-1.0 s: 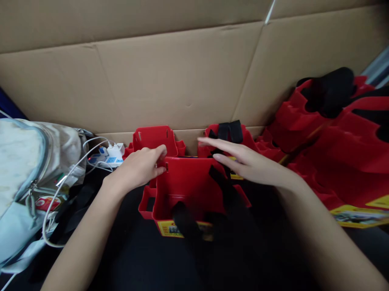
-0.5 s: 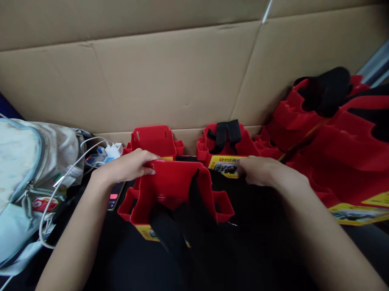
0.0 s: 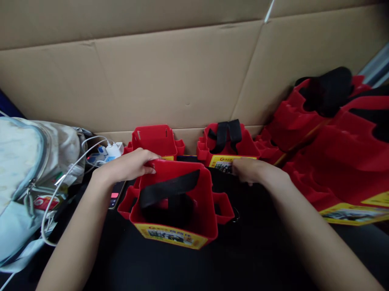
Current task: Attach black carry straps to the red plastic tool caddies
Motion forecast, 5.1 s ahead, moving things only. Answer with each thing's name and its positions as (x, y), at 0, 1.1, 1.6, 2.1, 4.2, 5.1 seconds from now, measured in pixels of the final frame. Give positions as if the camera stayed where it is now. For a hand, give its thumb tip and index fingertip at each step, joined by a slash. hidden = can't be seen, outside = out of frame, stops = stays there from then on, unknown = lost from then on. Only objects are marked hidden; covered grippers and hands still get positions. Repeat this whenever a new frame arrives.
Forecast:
red plastic tool caddy: (175, 205) (175, 210) (177, 211) (178, 213) (199, 192) (200, 178)
black carry strap: hidden (182, 195) (180, 196) (217, 217) (72, 190) (89, 199)
left hand: (156, 171)/(157, 173) (157, 174)/(158, 176) (157, 174)/(161, 176) (157, 173)/(157, 177) (50, 165)/(63, 159) (76, 207)/(90, 193)

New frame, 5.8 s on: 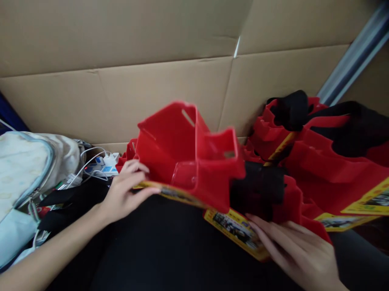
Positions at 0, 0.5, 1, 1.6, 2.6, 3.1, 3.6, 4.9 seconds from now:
red plastic tool caddy: (185, 158) (210, 140) (204, 160) (199, 155) stops
red plastic tool caddy: (264, 214) hidden hidden (178, 206) (167, 208) (166, 199) stops
black carry strap: (258, 186) hidden hidden (178, 181) (169, 184) (170, 175) (169, 177) (174, 183)
left hand: (157, 188)/(147, 189) (204, 149)/(193, 152) (198, 170)/(193, 161) (154, 170)/(152, 168) (158, 201)/(165, 204) (163, 176)/(164, 176) (165, 166)/(166, 171) (165, 172)/(174, 171)

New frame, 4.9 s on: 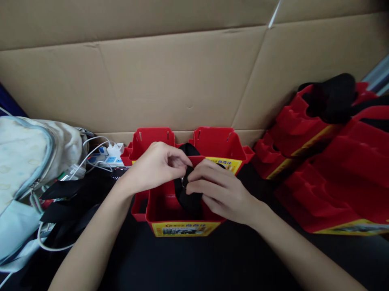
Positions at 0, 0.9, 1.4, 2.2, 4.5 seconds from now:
red plastic tool caddy: (182, 202) (182, 202) (182, 202) (181, 202) (168, 206)
black carry strap: (188, 179) (192, 150) (195, 160) (231, 179) hidden
left hand: (180, 168)/(190, 167) (129, 148)/(124, 155) (127, 155)/(126, 148) (153, 162)/(154, 164) (145, 170)/(142, 172)

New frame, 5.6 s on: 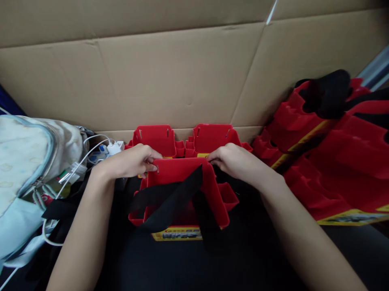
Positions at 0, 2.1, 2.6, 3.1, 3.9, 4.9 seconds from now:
red plastic tool caddy: (181, 200) (175, 211) (180, 211) (135, 103) (151, 124) (151, 124)
black carry strap: (182, 198) (192, 196) (245, 192) (234, 194) (197, 219) (80, 212)
left hand: (153, 168)/(151, 172) (153, 170)/(153, 176) (167, 246)/(178, 218) (125, 151)/(119, 153) (184, 232)/(185, 183) (95, 188)/(97, 183)
right hand: (221, 161)/(217, 166) (220, 169)/(214, 174) (268, 201)/(247, 190) (262, 203)/(238, 192) (205, 218)/(193, 205) (104, 250)/(99, 216)

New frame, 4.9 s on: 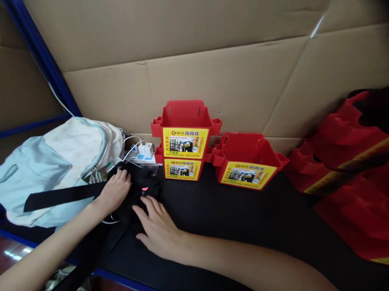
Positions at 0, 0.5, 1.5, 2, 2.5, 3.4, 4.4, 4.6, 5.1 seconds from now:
black carry strap: (122, 198) (124, 195) (142, 182) stops
red plastic tool caddy: (368, 198) (368, 198) outside (350, 194) (235, 191) (211, 199) (227, 198) stops
black carry strap: outside outside outside (322, 153) (232, 168) (222, 170) (236, 163) (238, 164) (240, 167)
left hand: (130, 181)/(130, 178) (134, 179)/(135, 171) (179, 248)/(200, 239) (189, 229)/(208, 217) (208, 169)/(206, 167) (191, 169)/(199, 167) (212, 167)/(210, 166) (212, 165)/(215, 168) (228, 165)/(225, 166)
right hand: (138, 236)/(134, 205) (139, 210)/(132, 199) outside unknown

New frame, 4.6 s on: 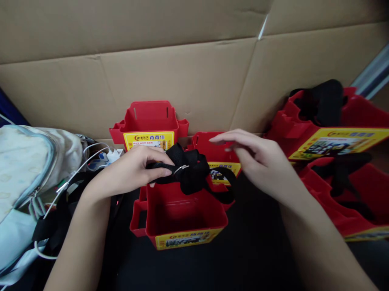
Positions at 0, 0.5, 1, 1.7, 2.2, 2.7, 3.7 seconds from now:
black carry strap: (191, 172) (190, 178) (189, 178) (192, 180) (192, 180) (196, 170) (220, 186)
left hand: (171, 173)/(175, 176) (187, 172)/(185, 172) (184, 170)/(184, 170) (189, 166)/(189, 168) (183, 179)/(192, 170) (166, 158)/(167, 153) (200, 189)/(207, 172)
right hand: (233, 148)/(212, 145) (190, 172)/(195, 168) (195, 170)/(187, 169) (196, 170)/(190, 167) (194, 175)/(188, 174) (223, 158)/(218, 165) (193, 173)/(194, 165)

